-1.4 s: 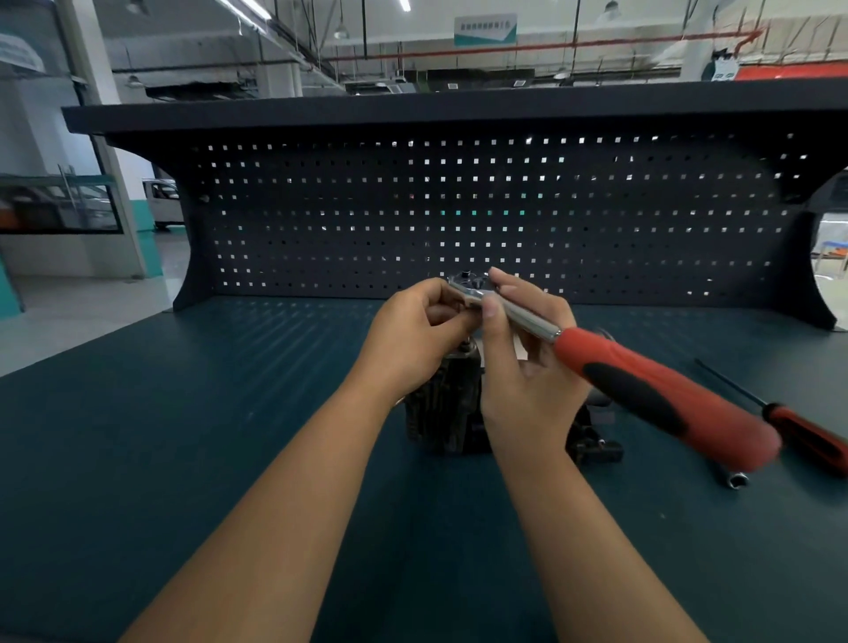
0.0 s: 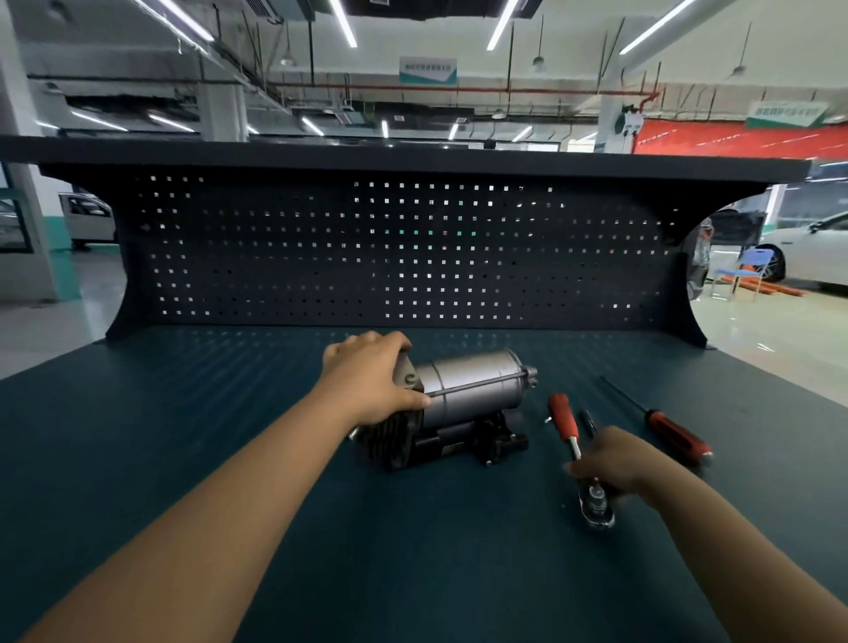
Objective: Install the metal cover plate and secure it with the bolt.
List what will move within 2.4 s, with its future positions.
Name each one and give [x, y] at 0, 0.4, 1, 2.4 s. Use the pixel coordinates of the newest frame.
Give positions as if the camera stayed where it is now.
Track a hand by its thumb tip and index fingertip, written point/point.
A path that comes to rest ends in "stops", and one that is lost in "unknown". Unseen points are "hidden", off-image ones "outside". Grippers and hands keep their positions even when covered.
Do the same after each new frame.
red-handled ratchet wrench: [578, 457] [580, 452] [559, 424] [559, 424]
silver and black air compressor assembly: [444, 408] [443, 400] [452, 402] [433, 437]
left hand: [432, 394]/[409, 338] [453, 389]/[411, 352] [482, 433]/[464, 405] [532, 496]/[497, 455]
right hand: [565, 469]/[593, 480] [567, 468]/[593, 464] [468, 364]/[441, 397] [503, 391]/[473, 435]

